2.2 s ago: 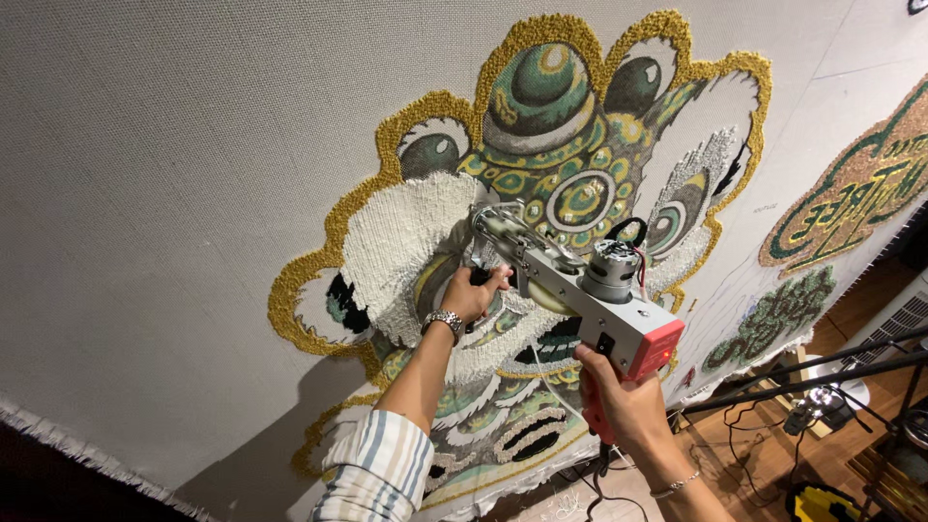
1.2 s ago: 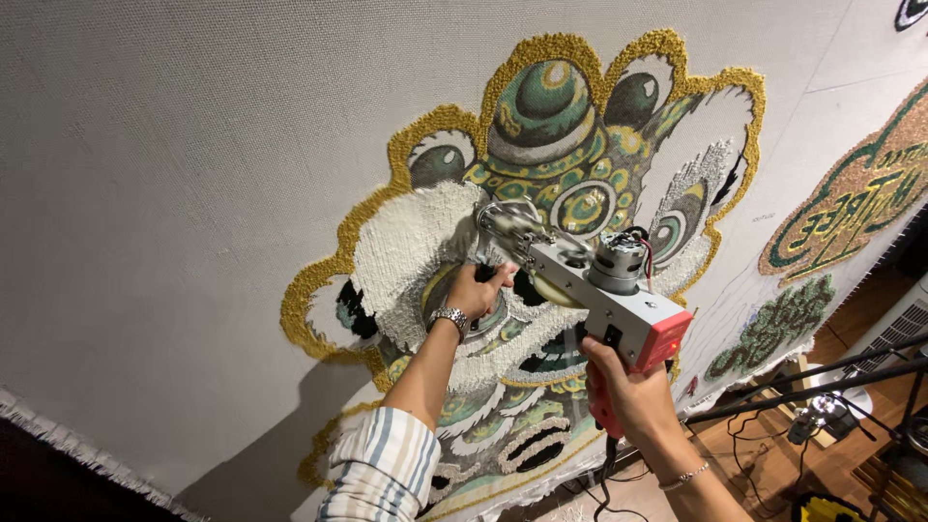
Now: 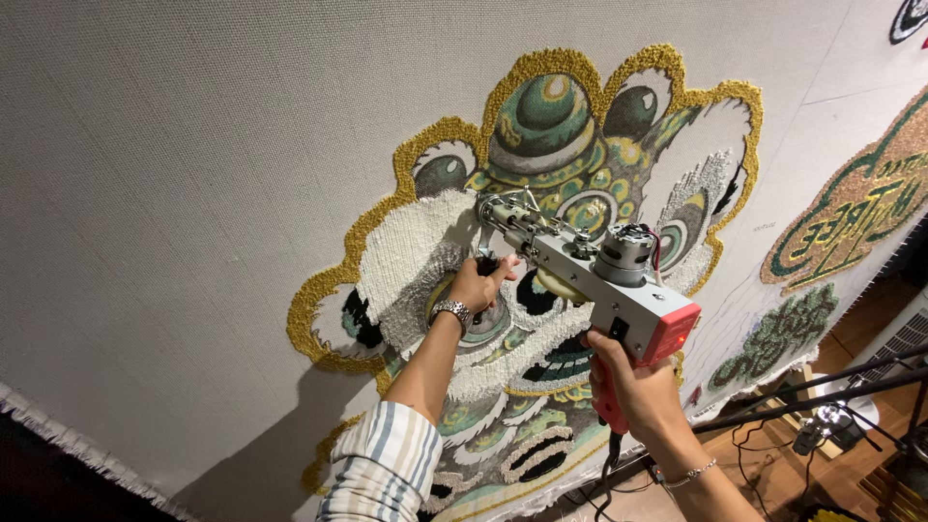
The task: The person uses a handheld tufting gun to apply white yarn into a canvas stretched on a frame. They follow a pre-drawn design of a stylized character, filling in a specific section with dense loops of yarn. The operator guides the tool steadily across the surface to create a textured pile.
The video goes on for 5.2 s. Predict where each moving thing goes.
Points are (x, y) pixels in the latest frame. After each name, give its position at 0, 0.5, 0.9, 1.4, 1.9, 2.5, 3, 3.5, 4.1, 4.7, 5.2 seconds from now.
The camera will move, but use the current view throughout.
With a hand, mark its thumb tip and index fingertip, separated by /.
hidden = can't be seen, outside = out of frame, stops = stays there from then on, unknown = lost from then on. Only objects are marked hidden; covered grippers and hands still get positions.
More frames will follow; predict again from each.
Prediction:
grey and red tufting gun: (600, 283) (600, 282) (602, 282) (624, 283) (704, 319) (664, 347) (652, 350) (646, 340) (619, 317) (590, 316) (596, 311)
left hand: (511, 259)/(516, 267) (512, 252)/(513, 266) (513, 250)/(517, 261) (541, 265)/(532, 256) (591, 296)/(590, 305) (565, 335)/(566, 341) (554, 343)/(554, 354) (550, 343)/(547, 351) (542, 319)/(539, 328) (510, 298)/(512, 302) (514, 288)/(508, 303)
right hand: (595, 338)/(595, 347) (594, 335)/(596, 348) (594, 336)/(599, 345) (631, 345)/(618, 339) (739, 396)/(697, 377) (697, 416)/(677, 415) (682, 412)/(663, 409) (674, 403)/(643, 400) (637, 375)/(615, 372) (590, 370)/(602, 393) (596, 361)/(597, 373)

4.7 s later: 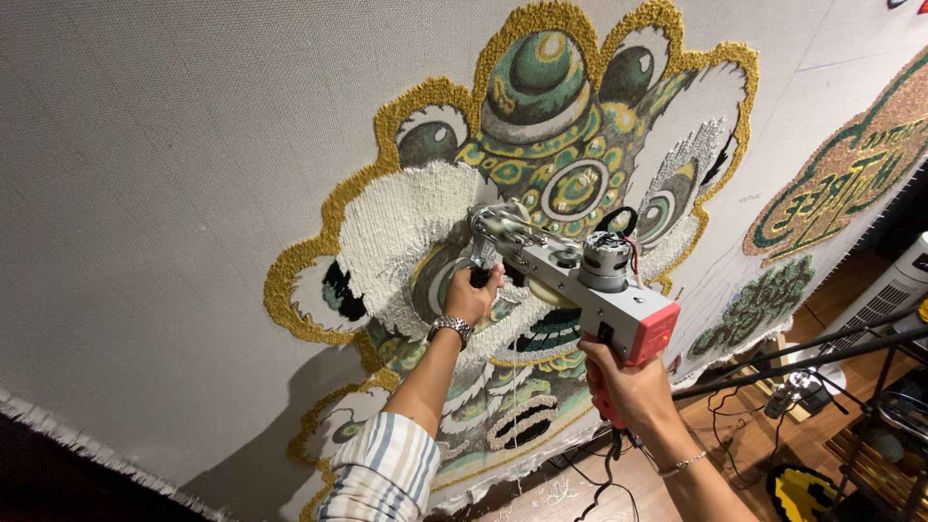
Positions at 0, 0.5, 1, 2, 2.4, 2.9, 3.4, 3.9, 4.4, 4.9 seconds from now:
grey and red tufting gun: (583, 289) (590, 283) (595, 268) (602, 252) (606, 254) (630, 250) (742, 321) (681, 343) (735, 385) (819, 476)
white yarn strand: (518, 377) (518, 377) (518, 377) (518, 377) (518, 377) (518, 377) (518, 377) (518, 377) (518, 377) outside
left hand: (500, 271)/(502, 275) (505, 260)/(499, 275) (502, 250)/(494, 265) (503, 234)/(498, 246) (504, 233)/(500, 245) (535, 242)/(536, 221) (613, 307)/(614, 316) (582, 366)/(585, 373) (647, 388)/(641, 400) (722, 459)/(711, 476)
right hand: (583, 344)/(595, 366) (591, 335)/(591, 347) (596, 326)/(588, 330) (601, 311)/(600, 326) (604, 310)/(601, 318) (645, 313)/(634, 311) (794, 399)/(743, 383) (866, 386)/(794, 374) (880, 473)/(812, 431) outside

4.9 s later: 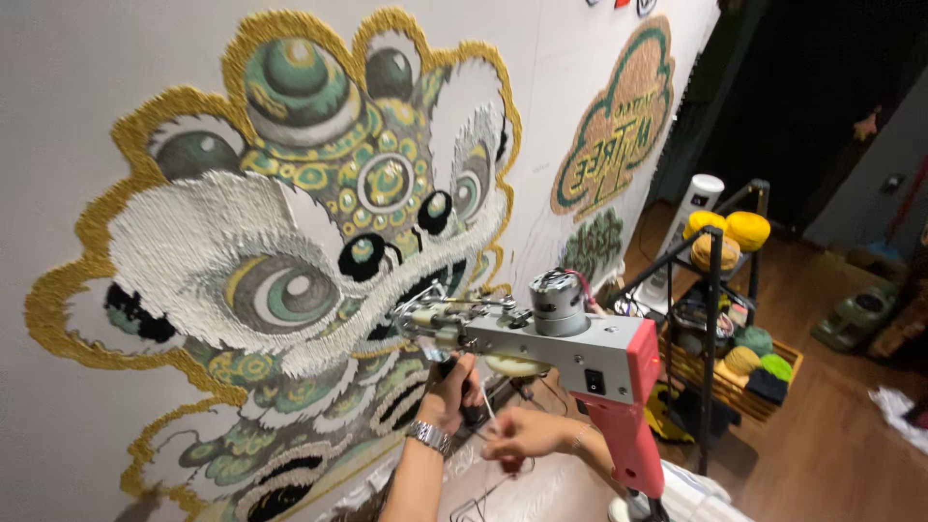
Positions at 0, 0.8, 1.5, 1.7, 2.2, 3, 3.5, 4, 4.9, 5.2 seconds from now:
grey and red tufting gun: (536, 345) (368, 347) (320, 391) (320, 382) (372, 314) (417, 277) (424, 272) (417, 247) (383, 248) (376, 244)
white yarn strand: (490, 412) (611, 180) (438, 162) (484, 207) (399, 227) (106, 296) stops
left hand: (470, 357)/(466, 373) (333, 367)/(336, 386) (277, 408)/(286, 413) (268, 408)/(281, 416) (305, 353)/(323, 351) (330, 327)/(339, 336) (333, 334)/(342, 333) (334, 278)/(321, 299) (313, 268)/(301, 285) (307, 266)/(293, 285)
right hand: (490, 456)/(507, 456) (642, 104)/(626, 117) (462, 139)/(463, 152) (520, 198)/(526, 195) (484, 296)/(456, 282) (458, 299)/(452, 317) (465, 292)/(461, 301) (441, 283)/(433, 298) (394, 284)/(392, 298) (387, 280)/(394, 292)

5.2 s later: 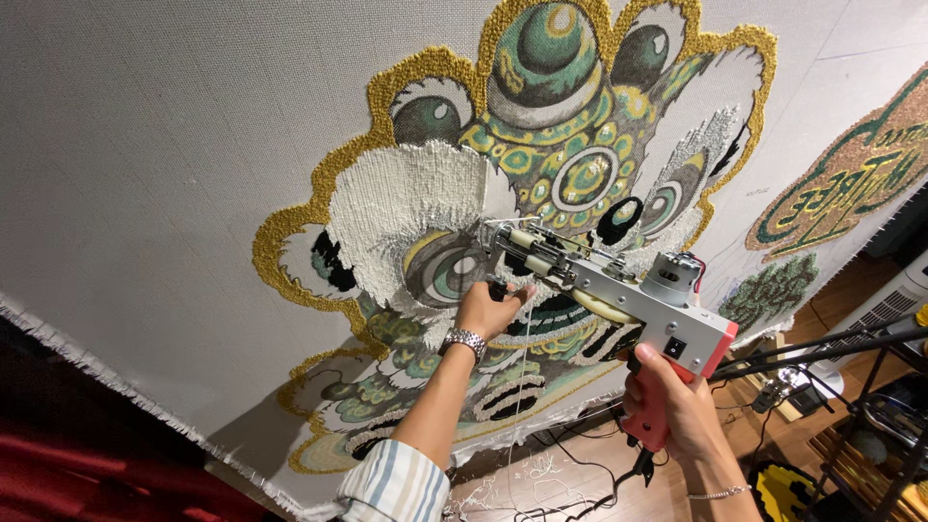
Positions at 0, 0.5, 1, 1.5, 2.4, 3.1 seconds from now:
grey and red tufting gun: (626, 297) (594, 287) (569, 293) (569, 292) (574, 287) (570, 284)
left hand: (534, 291)/(510, 304) (509, 281)/(488, 294) (465, 261)/(449, 273) (458, 262)/(451, 261) (470, 248)/(453, 257) (473, 241)/(457, 252)
right hand: (644, 350)/(639, 360) (594, 332)/(594, 346) (550, 337)/(557, 358) (552, 333)/(545, 347) (559, 331)/(559, 349) (557, 337)/(559, 341)

